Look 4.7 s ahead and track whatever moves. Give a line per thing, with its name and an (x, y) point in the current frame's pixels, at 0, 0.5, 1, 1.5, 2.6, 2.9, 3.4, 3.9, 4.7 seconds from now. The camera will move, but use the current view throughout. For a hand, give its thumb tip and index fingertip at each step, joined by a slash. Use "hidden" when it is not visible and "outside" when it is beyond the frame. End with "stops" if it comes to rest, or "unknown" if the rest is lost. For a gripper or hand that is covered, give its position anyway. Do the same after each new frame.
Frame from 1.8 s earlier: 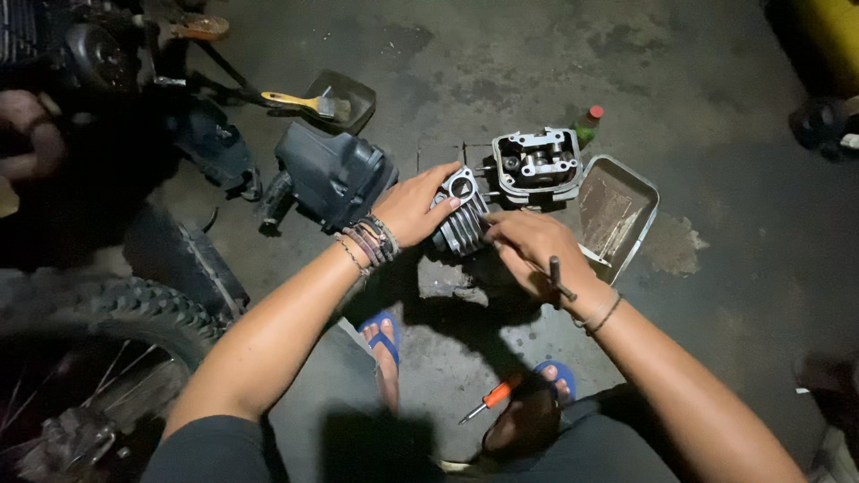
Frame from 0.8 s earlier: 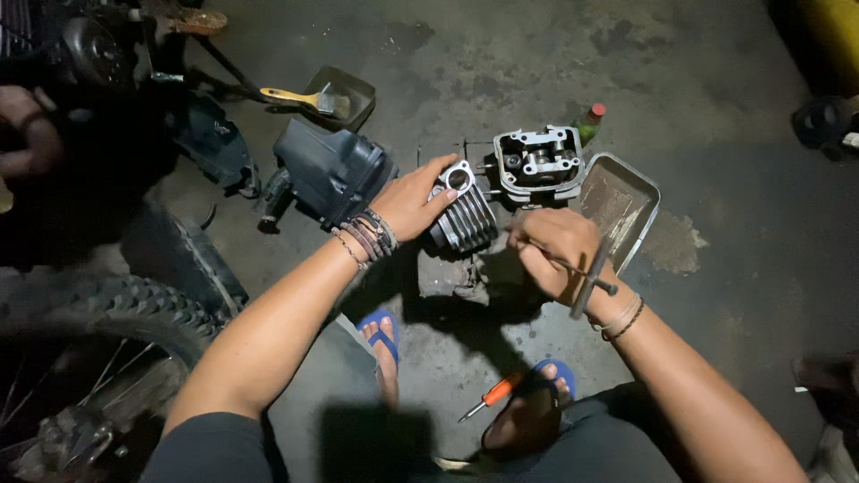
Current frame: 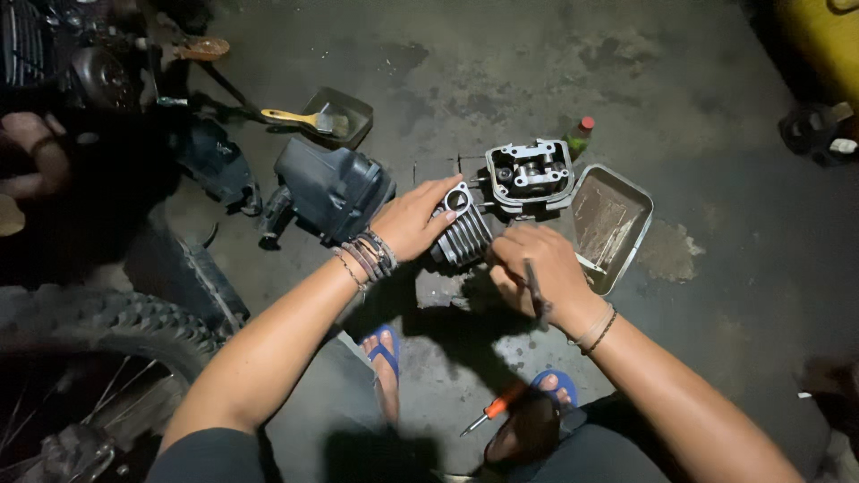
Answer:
finned engine cylinder block: (459, 229) (464, 228) (457, 221) (452, 209) (445, 184) (441, 184) (425, 167) stops
T-handle socket wrench: (532, 282) (557, 266) (577, 266) (546, 280) (519, 201) (500, 166) (501, 161) (523, 181) (490, 230)
left hand: (452, 214)/(462, 178) (466, 219)/(456, 171) (456, 202)/(451, 168) (450, 175)/(450, 157) (459, 206)/(441, 143) (452, 191)/(436, 141) (414, 136)/(413, 122) (431, 150)/(410, 124) (436, 176)/(419, 124)
right hand: (493, 274)/(505, 267) (515, 235)/(503, 237) (520, 252)/(513, 259) (502, 270)/(503, 267) (480, 191)/(484, 204) (471, 174)/(469, 188) (467, 150)/(448, 154) (491, 141)/(465, 158) (453, 199)/(448, 185)

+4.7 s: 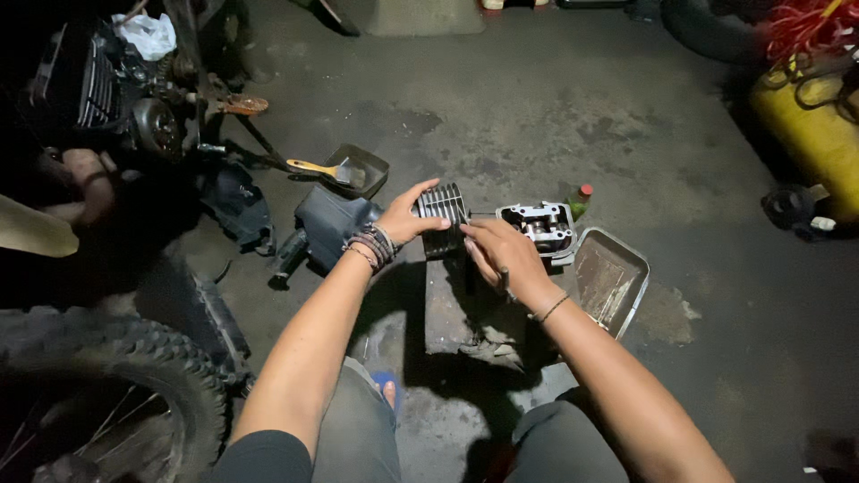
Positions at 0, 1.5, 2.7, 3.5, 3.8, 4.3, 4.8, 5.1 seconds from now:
T-handle socket wrench: (502, 276) (487, 282) (492, 310) (487, 294) (510, 284) (487, 313) (491, 306) (486, 296)
left hand: (452, 225)/(438, 179) (456, 242)/(437, 178) stops
right hand: (469, 246)/(465, 233) (470, 259)/(468, 244) (471, 274)/(472, 262) (469, 256)/(463, 246) (477, 251)/(469, 248) (469, 272)/(474, 270) (472, 265)/(469, 259) (467, 268)/(466, 260)

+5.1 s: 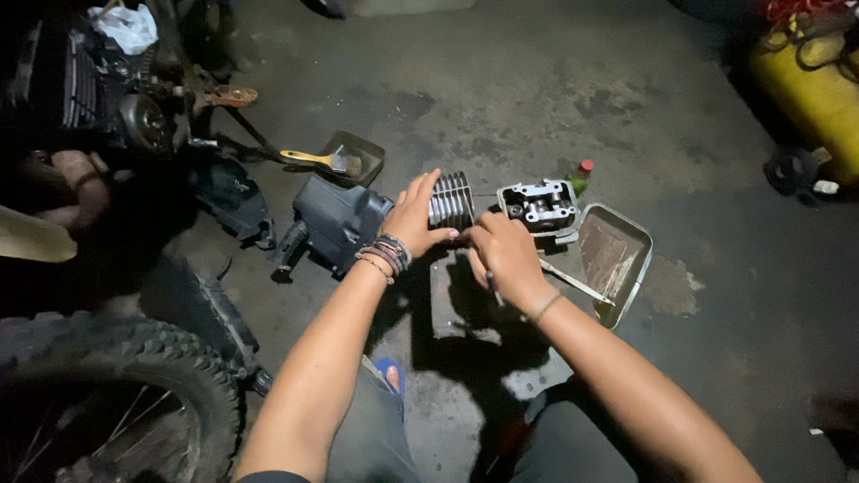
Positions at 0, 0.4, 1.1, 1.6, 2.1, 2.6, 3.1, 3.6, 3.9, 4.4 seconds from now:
left hand: (456, 232)/(437, 170) (456, 233)/(437, 171) (448, 238)/(437, 167) (447, 236)/(425, 166) (443, 234)/(418, 166) stops
right hand: (471, 254)/(469, 246) (477, 244)/(474, 240) (484, 248)/(483, 251) (470, 239)/(462, 239) (460, 239)/(457, 243) stops

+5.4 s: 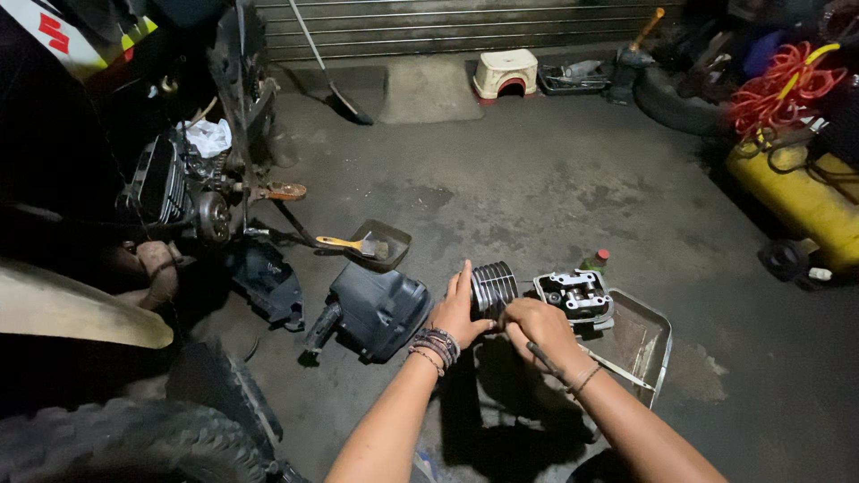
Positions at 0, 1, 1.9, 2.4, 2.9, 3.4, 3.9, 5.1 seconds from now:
T-handle socket wrench: (538, 354) (528, 377) (538, 366) (531, 374) (544, 367) (549, 362) (567, 366) (546, 362)
right hand: (511, 328)/(512, 331) (502, 342)/(509, 342) (514, 331)/(519, 331) (511, 342)/(515, 339) (523, 337)/(528, 336) (527, 332)/(529, 337) (537, 329)/(536, 334) (523, 333)/(530, 334)

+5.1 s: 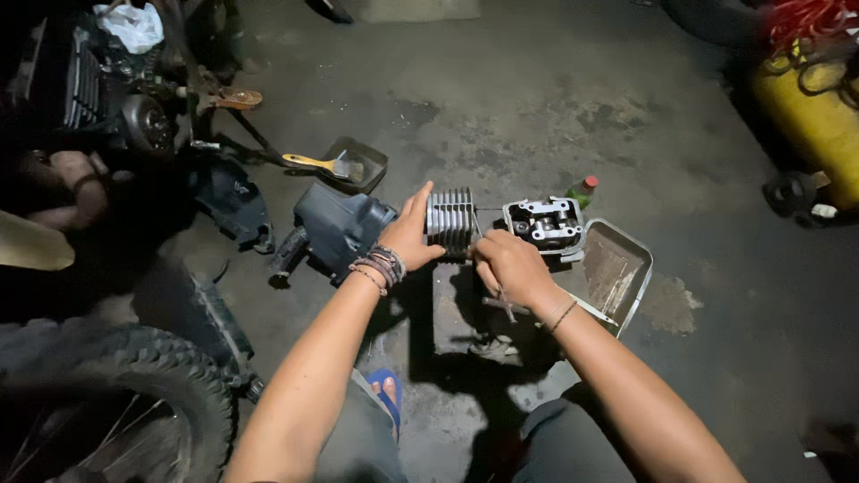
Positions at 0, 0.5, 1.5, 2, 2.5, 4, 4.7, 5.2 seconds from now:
T-handle socket wrench: (502, 295) (496, 299) (500, 305) (520, 300) (516, 295) (523, 297) (512, 306) (512, 300)
right hand: (481, 264)/(488, 266) (469, 265)/(472, 268) (479, 277)/(477, 280) (486, 265)/(486, 272) (484, 254)/(477, 253) (486, 259)/(476, 254) (484, 271)/(475, 257) (482, 260)/(474, 246)

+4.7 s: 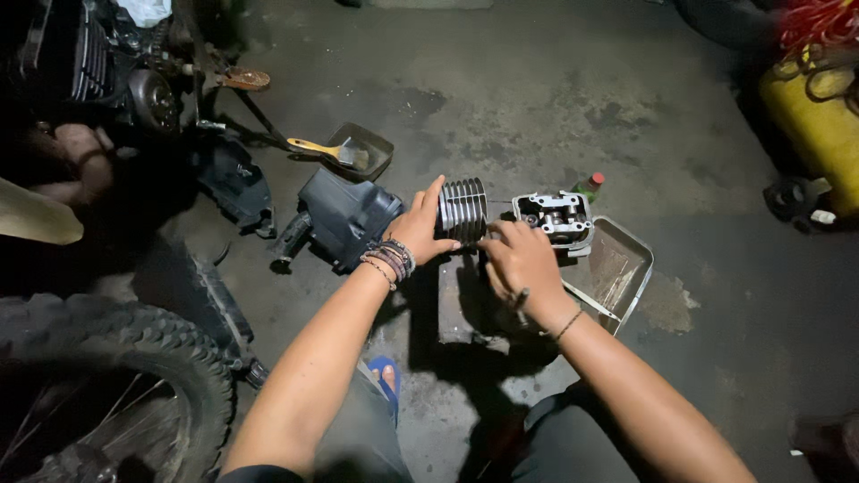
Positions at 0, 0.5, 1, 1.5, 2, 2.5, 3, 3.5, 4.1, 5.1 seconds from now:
T-handle socket wrench: (518, 298) (518, 292) (495, 295) (504, 294) (506, 297) (527, 293) (525, 291) (532, 295) (511, 293) (505, 289)
right hand: (491, 262)/(483, 248) (490, 251)/(482, 237) (477, 247)/(477, 240) (479, 246)/(475, 236) (479, 254)/(476, 243) (496, 244)/(492, 238) (492, 251)/(495, 251) (494, 254)/(495, 254) (484, 255)/(484, 247) (478, 254)/(472, 243)

